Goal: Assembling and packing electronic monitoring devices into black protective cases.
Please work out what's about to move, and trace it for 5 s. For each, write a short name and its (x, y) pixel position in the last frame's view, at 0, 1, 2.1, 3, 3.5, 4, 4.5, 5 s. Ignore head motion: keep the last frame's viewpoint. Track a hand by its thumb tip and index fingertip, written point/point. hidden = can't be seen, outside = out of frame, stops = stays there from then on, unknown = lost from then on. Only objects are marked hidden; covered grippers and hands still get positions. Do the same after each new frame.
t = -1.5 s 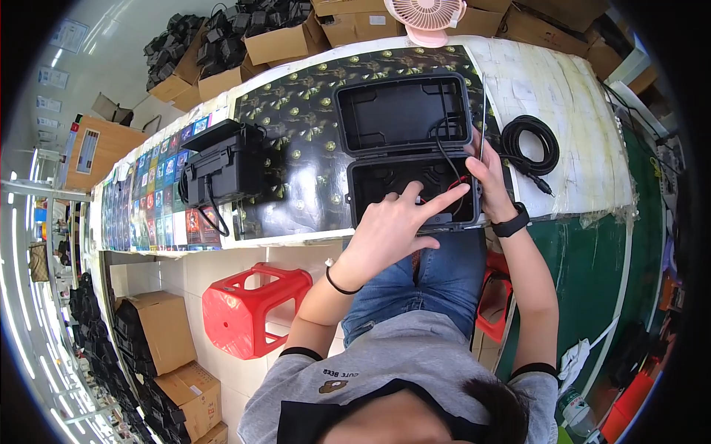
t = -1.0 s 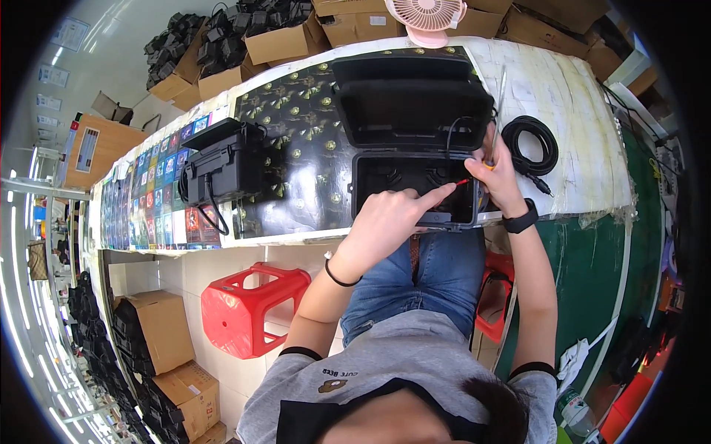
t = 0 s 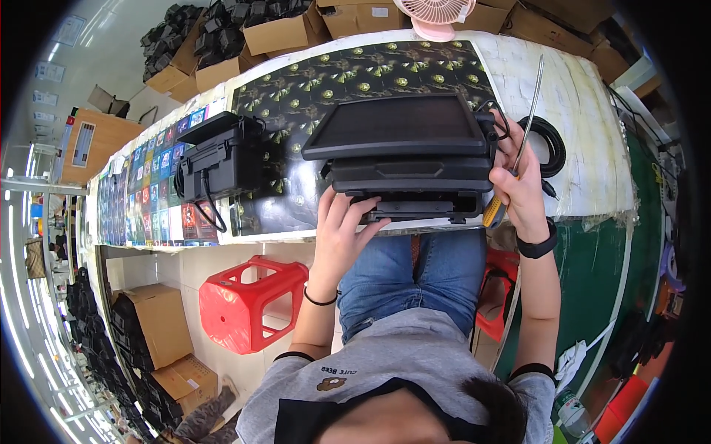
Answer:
black case with monitor: (405, 161) (423, 149) (423, 139) (440, 126) (446, 118) (448, 120) (447, 114) (446, 114)
long screwdriver with orange handle: (519, 155) (518, 148) (510, 140) (525, 141) (512, 136) (506, 134) (500, 131) (498, 141)
left hand: (381, 220)/(373, 199) (389, 199)/(345, 180) (368, 174)/(359, 144) (442, 97)/(428, 64) (437, 82)/(430, 52) (434, 87)/(428, 55) (460, 121)/(456, 74) (464, 115)/(455, 86)
right hand: (485, 168)/(491, 110) (502, 143)/(500, 105) (483, 144)/(492, 102) (494, 125)/(506, 108) (468, 146)/(478, 127) (469, 148)/(474, 112) (467, 140)/(477, 117) (463, 147)/(485, 134)

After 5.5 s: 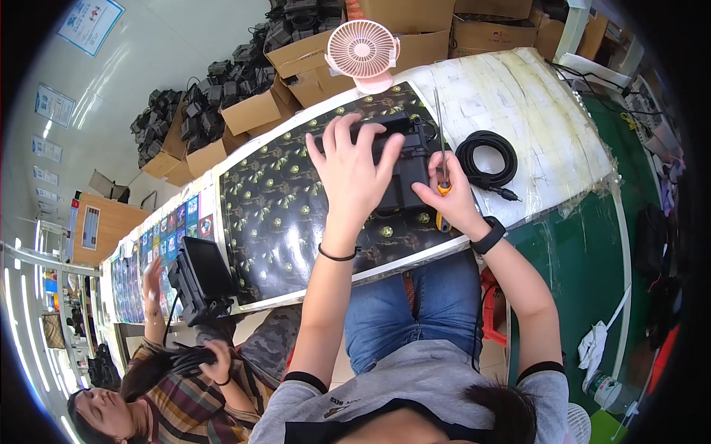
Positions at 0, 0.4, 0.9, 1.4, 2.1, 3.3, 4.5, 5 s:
black case with monitor: (391, 164) (366, 163) (370, 163) (351, 178) (337, 175) (331, 175) stops
long screwdriver with orange handle: (443, 166) (445, 169) (505, 142) (444, 140) (411, 193) (392, 204) (378, 215) (449, 151)
left hand: (398, 141)/(381, 130) (431, 128)/(428, 126) (432, 135)/(428, 127) (371, 132)/(366, 121) (327, 188)/(331, 174) (314, 195)/(320, 160) (313, 195)/(324, 164) (305, 192)/(326, 176)
right hand: (413, 188)/(431, 169) (416, 177)/(433, 164) (491, 137)/(481, 134) (433, 164)/(432, 139) (438, 210)/(426, 186) (414, 221)/(404, 199) (408, 241)/(397, 211) (473, 183)/(469, 156)

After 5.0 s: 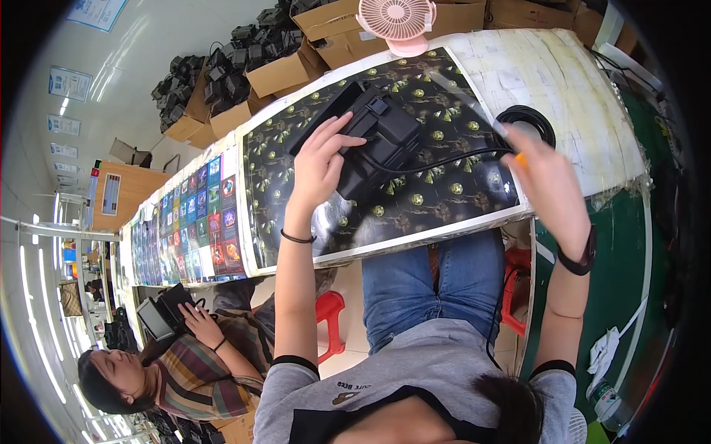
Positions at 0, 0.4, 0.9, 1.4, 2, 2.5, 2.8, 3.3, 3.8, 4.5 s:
black case with monitor: (361, 137) (367, 122) (414, 131) (439, 95) (397, 144) (378, 173) (369, 183) (408, 171) (273, 171) (270, 175)
long screwdriver with orange handle: (489, 122) (517, 108) (478, 103) (474, 116) (507, 134) (502, 133) (519, 164) (506, 129) (605, 127) (667, 176)
coiled black cable: (526, 131) (504, 143) (510, 140) (510, 150) (510, 150) (510, 150) (510, 150) (510, 150) (400, 188) (342, 202)
left hand: (334, 153)/(357, 138) (341, 126)/(347, 112) (373, 165)/(377, 132) (403, 203)/(408, 182) (401, 225)/(422, 211) (406, 233)/(425, 221) (404, 237)/(414, 237) (399, 226)/(424, 216) (251, 177)/(245, 152) (331, 194)/(330, 181)
right hand: (512, 159)/(509, 130) (533, 136)/(534, 119) (475, 138)/(486, 127) (447, 157)/(467, 152) (451, 172)/(481, 167) (448, 171)/(478, 169) (444, 193)/(476, 189) (449, 166)/(477, 163) (595, 106)/(601, 109) (655, 171)/(661, 169)

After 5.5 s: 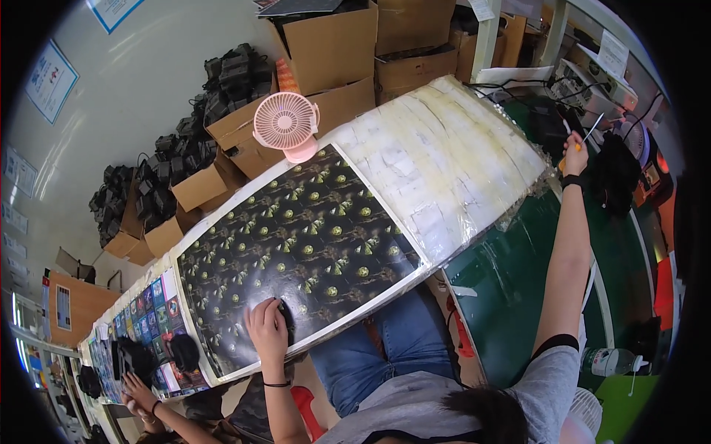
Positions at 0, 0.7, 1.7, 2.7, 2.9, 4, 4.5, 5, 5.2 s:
long screwdriver with orange handle: (584, 138) (498, 137) (586, 182) (606, 169) (580, 153) (325, 230) (376, 211) (369, 214) (370, 207)
black case with monitor: (547, 124) (529, 145) (477, 156) (477, 156) (477, 156) (322, 256) (340, 258) (349, 265) (341, 260)
coiled black cable: hidden hidden (475, 154) (475, 154) (475, 154) (303, 267) (329, 280) (322, 301) (322, 301)
black case with monitor: (614, 173) (614, 173) (614, 173) (582, 185) (560, 215) (532, 235) stops
left hand: (274, 310)/(274, 302) (275, 309)/(276, 300) (270, 310)/(271, 301) (271, 308)/(272, 298) (274, 306)/(274, 296) (330, 299)/(299, 278) (363, 324)/(362, 316) (372, 384)/(362, 348) (334, 312)/(314, 282)
right hand: (568, 134)/(569, 130) (486, 123)/(482, 119) (584, 176)/(580, 171) (609, 149)/(595, 142) (581, 165)/(575, 167) (340, 258)/(326, 242) (367, 204)/(360, 194) (354, 218)/(350, 213) (352, 224)/(351, 213)

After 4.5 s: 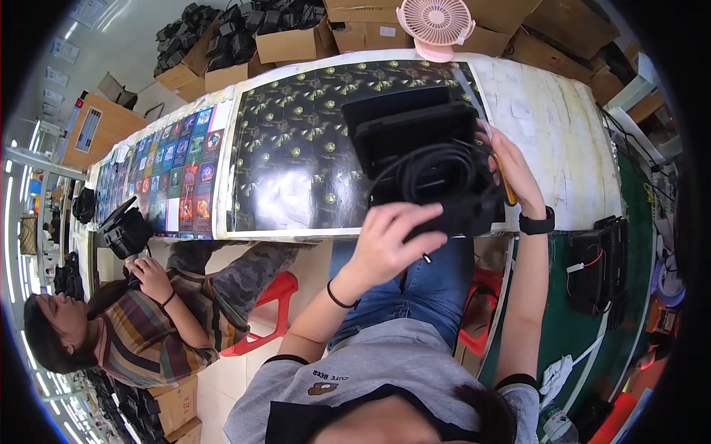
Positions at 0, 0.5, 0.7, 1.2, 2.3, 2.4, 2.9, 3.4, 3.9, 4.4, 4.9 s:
long screwdriver with orange handle: (491, 144) (477, 143) (483, 137) (481, 139) (498, 139) (498, 138) (492, 142) (492, 140) (488, 143) (505, 147) (507, 147)
black case with monitor: (424, 166) (421, 180) (416, 171) (410, 178) (423, 160) (421, 168) (413, 174) (412, 178) (408, 179) (410, 180) (410, 184)
coiled black cable: (433, 178) (433, 194) (433, 194) (291, 150) (293, 97) stops
left hand: (428, 243)/(435, 235) (418, 314)/(431, 268) (419, 215)/(422, 170) (279, 173)/(242, 153) (323, 193)/(328, 167) (305, 188)/(319, 148) (399, 215)/(405, 191) (422, 259)/(461, 239) (423, 255)/(432, 236) (422, 260)/(431, 240) (398, 268)/(394, 251)
right hand: (490, 132)/(481, 120) (464, 137)/(457, 132) (461, 142)/(458, 132) (463, 143)/(460, 132) (480, 142)/(476, 128) (478, 143)/(476, 127) (466, 151)/(472, 130) (463, 156)/(474, 130) (458, 161)/(470, 128) (492, 169)/(481, 127) (487, 170)/(484, 136)

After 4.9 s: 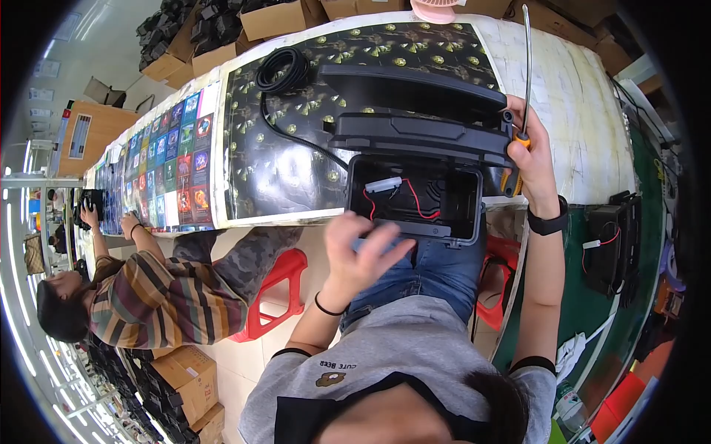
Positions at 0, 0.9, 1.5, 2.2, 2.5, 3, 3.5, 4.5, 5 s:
long screwdriver with orange handle: (524, 117) (501, 115) (501, 112) (517, 108) (463, 111) (478, 119) (485, 127) (461, 88) (408, 150)
black case with monitor: (418, 155) (404, 155) (404, 153) (414, 148) (404, 123) (407, 123) (390, 118) (367, 117) (340, 104)
left hand: (410, 247)/(405, 231) (376, 188)/(333, 178) (352, 195)/(343, 174) (404, 132)/(396, 86) (396, 93)/(383, 58) (402, 107)/(382, 62) (481, 137)/(468, 76) (345, 112)/(336, 90) (312, 112)/(309, 100)
right hand: (504, 142)/(497, 104) (476, 176)/(486, 133) (471, 170)/(482, 129) (469, 137)/(483, 116) (449, 145)/(458, 119) (442, 156)/(445, 113) (469, 132)/(471, 100) (474, 128)/(477, 94) (453, 190)/(432, 151)

